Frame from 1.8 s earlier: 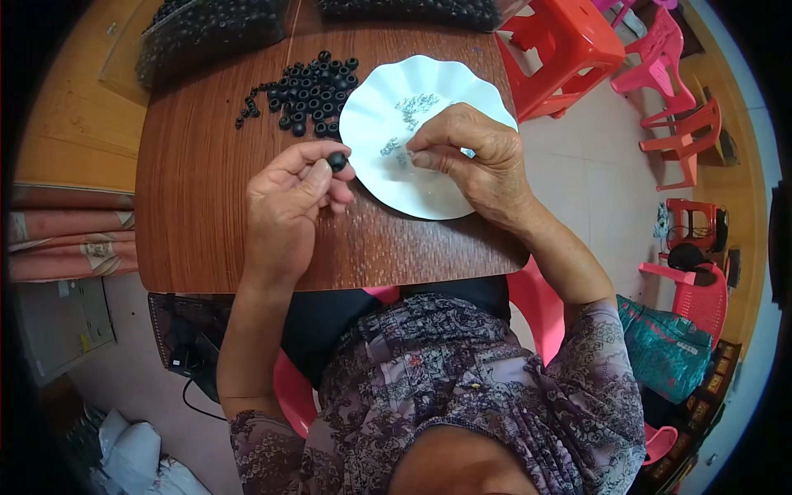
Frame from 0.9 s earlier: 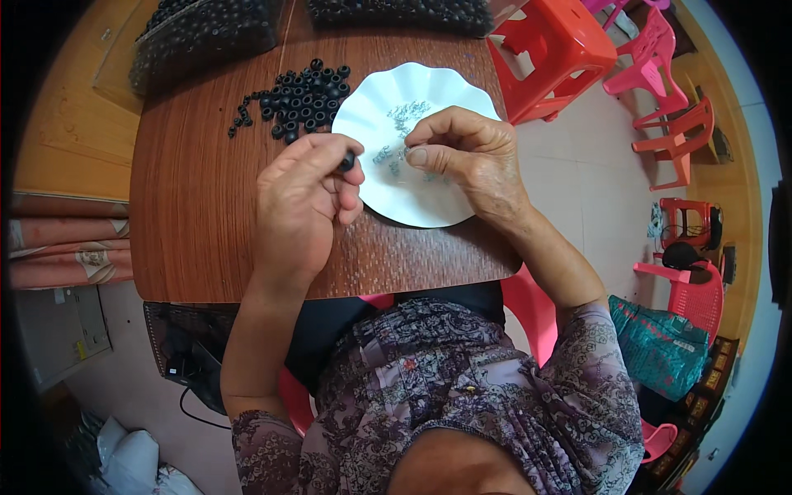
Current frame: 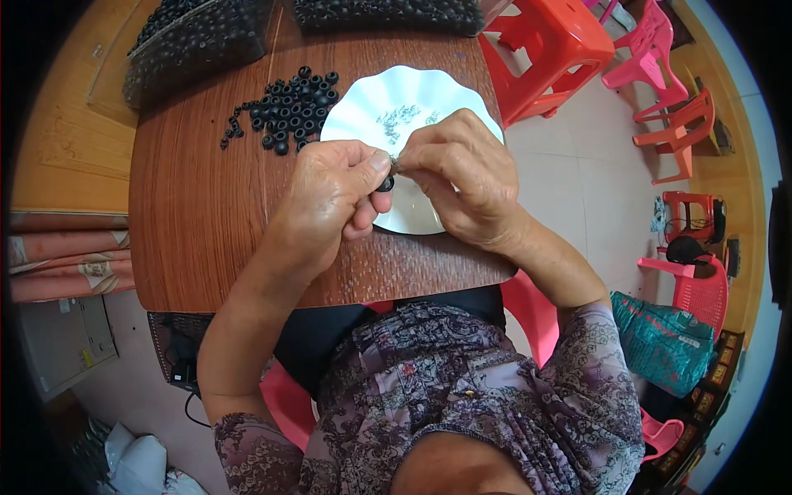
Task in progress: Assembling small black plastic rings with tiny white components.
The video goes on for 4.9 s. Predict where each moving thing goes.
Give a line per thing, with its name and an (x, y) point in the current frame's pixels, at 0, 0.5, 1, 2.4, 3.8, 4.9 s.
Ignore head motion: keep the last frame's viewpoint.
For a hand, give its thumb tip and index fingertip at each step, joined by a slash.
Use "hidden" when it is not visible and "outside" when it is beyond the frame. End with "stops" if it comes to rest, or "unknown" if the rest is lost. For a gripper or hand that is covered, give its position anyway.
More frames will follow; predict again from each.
black plastic ball shell: (385, 183) (376, 179) hidden (345, 180) (258, 201) (354, 188)
tiny silver spring: (395, 165) (411, 157) (425, 151) hidden (259, 199) (355, 187)
left hand: (384, 153)/(392, 177) (388, 150)/(377, 180) (385, 142)/(376, 146) (331, 179)/(344, 159) (241, 202)/(258, 190) (332, 187)/(357, 172)
right hand: (412, 168)/(410, 156) (422, 165)/(418, 157) (437, 158)/(439, 149) (355, 186)/(359, 172) (259, 133)/(248, 128) (378, 192)/(372, 169)

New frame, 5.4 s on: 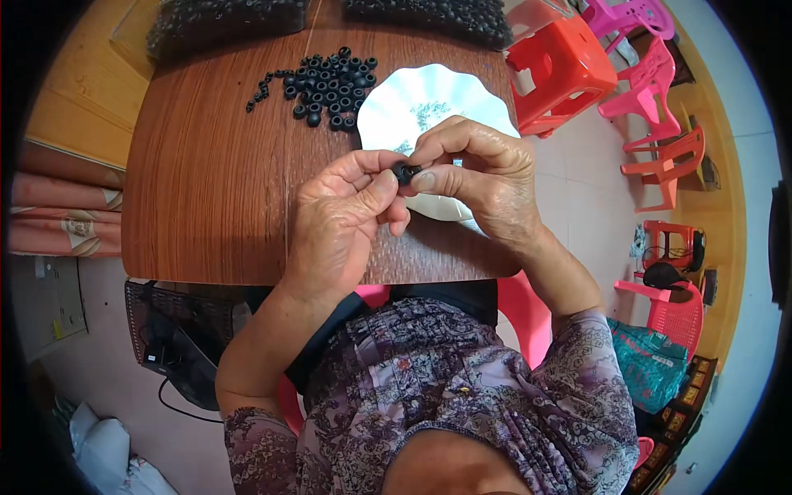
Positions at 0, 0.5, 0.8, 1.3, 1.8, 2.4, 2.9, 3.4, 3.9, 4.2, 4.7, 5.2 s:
black plastic ball shell: (401, 174) (402, 178) (401, 177) (399, 178) (402, 180) (394, 183) (394, 183) (388, 182) (385, 182) (387, 185) (388, 180) (387, 174)
small black plastic plunger: (415, 171) (414, 174) (416, 173) (407, 174) (407, 171) (397, 172) (398, 174) (388, 173) (383, 172) (385, 176) (388, 179) hidden
left hand: (385, 171)/(401, 159) (388, 175)/(400, 164) (387, 174)/(401, 163) (386, 175)/(400, 165) (391, 179)/(402, 171) (385, 182)/(390, 176) (384, 187)/(384, 168) (380, 185)/(378, 157) (372, 182)/(372, 157) (374, 183)/(369, 155) (370, 182)/(361, 147) (374, 173)/(366, 147)
right hand: (414, 184)/(417, 161) (419, 179)/(417, 161) (420, 178)/(418, 160) (414, 178)/(411, 163) (416, 177)/(412, 160) (397, 203)/(400, 164) (395, 195)/(403, 165) (392, 198)/(396, 164) (383, 197)/(391, 164) (381, 198)/(394, 173) (380, 199)/(398, 158) (385, 188)/(392, 162)

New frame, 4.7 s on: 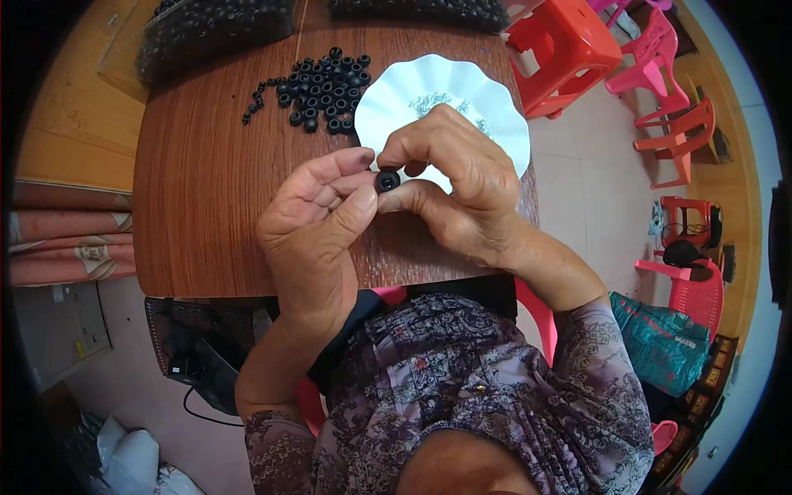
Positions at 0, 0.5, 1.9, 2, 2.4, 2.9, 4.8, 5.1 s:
black plastic ball shell: hidden hidden hidden hidden hidden (299, 157) (318, 206) (318, 204)
left hand: (369, 187)/(358, 150) (373, 175)/(364, 148) (281, 103)/(282, 86) (283, 103)/(284, 86) (278, 112)/(281, 101) (285, 155)/(300, 139) (315, 207)/(324, 197) (312, 209)/(324, 198)
right hand: (382, 202)/(395, 159) (387, 189)/(390, 163) (417, 148)/(408, 132) (419, 149)/(411, 133) (423, 160)/(420, 147) (355, 171)/(337, 138) (428, 106)/(420, 97) (445, 155)/(433, 144)

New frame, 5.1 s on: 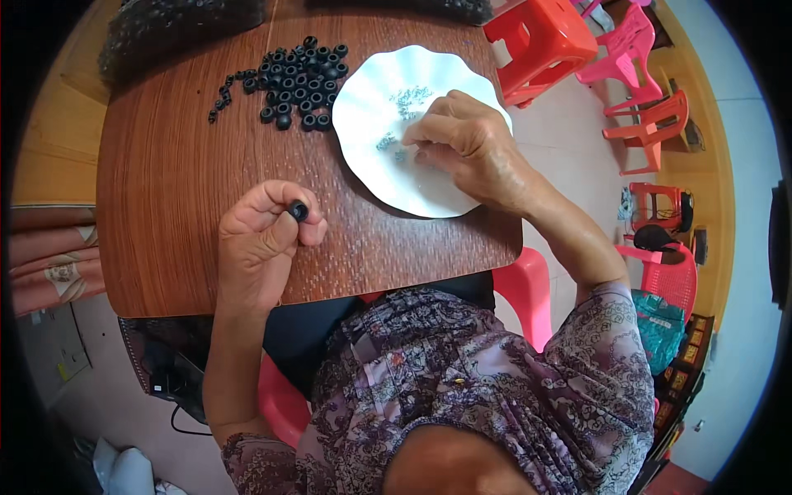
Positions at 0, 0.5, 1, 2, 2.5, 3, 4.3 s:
black plastic ball shell: (297, 210) (299, 209) (393, 148) (396, 113) (402, 128) (403, 143) (271, 186)
tiny silver spring: hidden hidden (410, 158) (423, 156) (424, 147) (428, 146) (272, 184)
left hand: (291, 216)/(302, 202) (293, 215)/(303, 200) (387, 166)/(388, 138) (399, 128)/(391, 104) (400, 146)/(403, 124) (401, 151)/(404, 126) (260, 189)/(273, 180)
right hand: (426, 151)/(415, 140) (421, 150)/(422, 140) (416, 169)/(424, 152) (430, 164)/(442, 153) (431, 156)/(441, 144) (432, 156)/(443, 142) (274, 81)/(261, 71)

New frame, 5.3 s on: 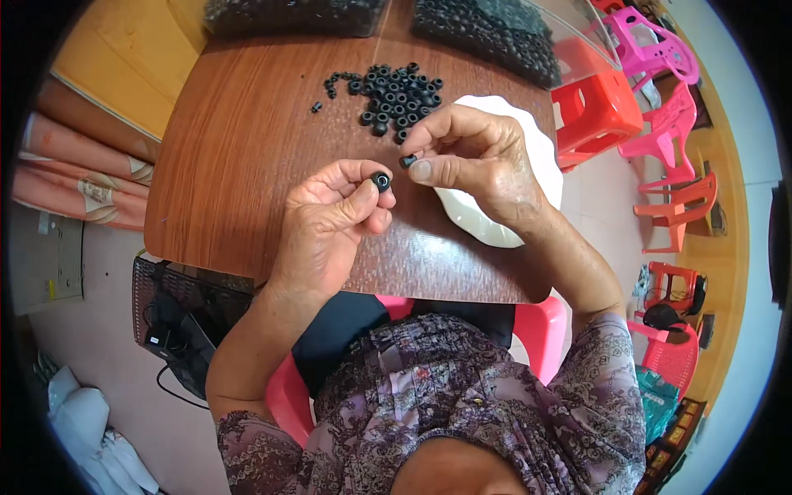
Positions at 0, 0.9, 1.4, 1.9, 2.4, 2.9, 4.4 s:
black plastic ball shell: (380, 182) (455, 196) (469, 195) (472, 200) (470, 200) (477, 193) hidden
small black plastic plunger: (408, 161) (483, 182) (491, 193) (484, 200) (479, 194) (483, 184) hidden
tiny silver spring: (381, 181) (457, 196) (471, 194) hidden hidden hidden hidden
left hand: (367, 183)/(380, 174) (444, 195)/(457, 187) (460, 196)/(467, 184) (465, 205)/(467, 187) (461, 203)/(464, 190) (466, 193)/(468, 183) (414, 102)/(408, 91)
right hand: (415, 167)/(411, 153) (484, 193)/(480, 166) (493, 204)/(494, 180) (490, 204)/(490, 188) (483, 203)/(489, 187) (473, 209)/(495, 172) (493, 184)/(509, 134)

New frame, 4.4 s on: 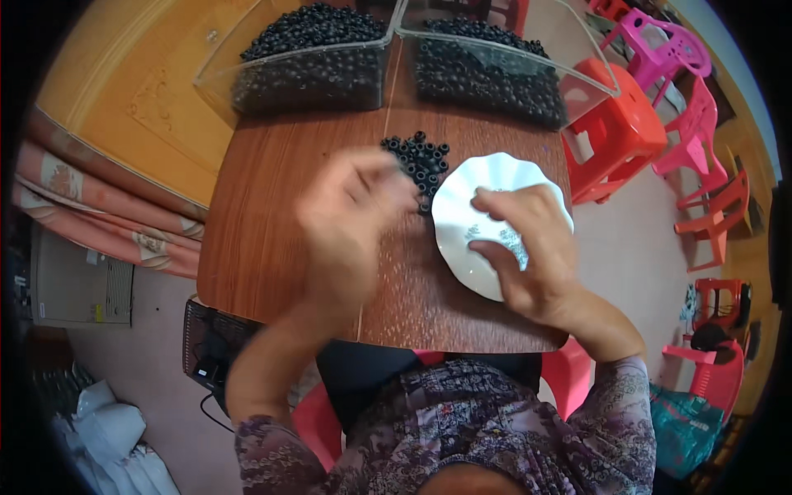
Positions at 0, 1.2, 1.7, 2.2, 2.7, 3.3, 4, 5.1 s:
black plastic ball shell: hidden hidden hidden (355, 222) (389, 265) (404, 259) (456, 262) (455, 273)
tiny silver spring: hidden hidden hidden hidden hidden hidden (470, 257) (465, 273)
left hand: (398, 178)/(394, 167) (315, 182)/(318, 162) (375, 199)/(376, 183) (346, 216)/(358, 207) (386, 265)/(389, 246) (397, 260)/(403, 242) (451, 266)/(449, 241) (450, 278)/(445, 255)
right hand: (483, 241)/(484, 196) (503, 227)/(497, 219) (511, 235)/(504, 227) (500, 242)/(484, 232) (497, 218)/(487, 208) (487, 233)/(489, 222) (469, 266)/(476, 251) (462, 285)/(469, 268)

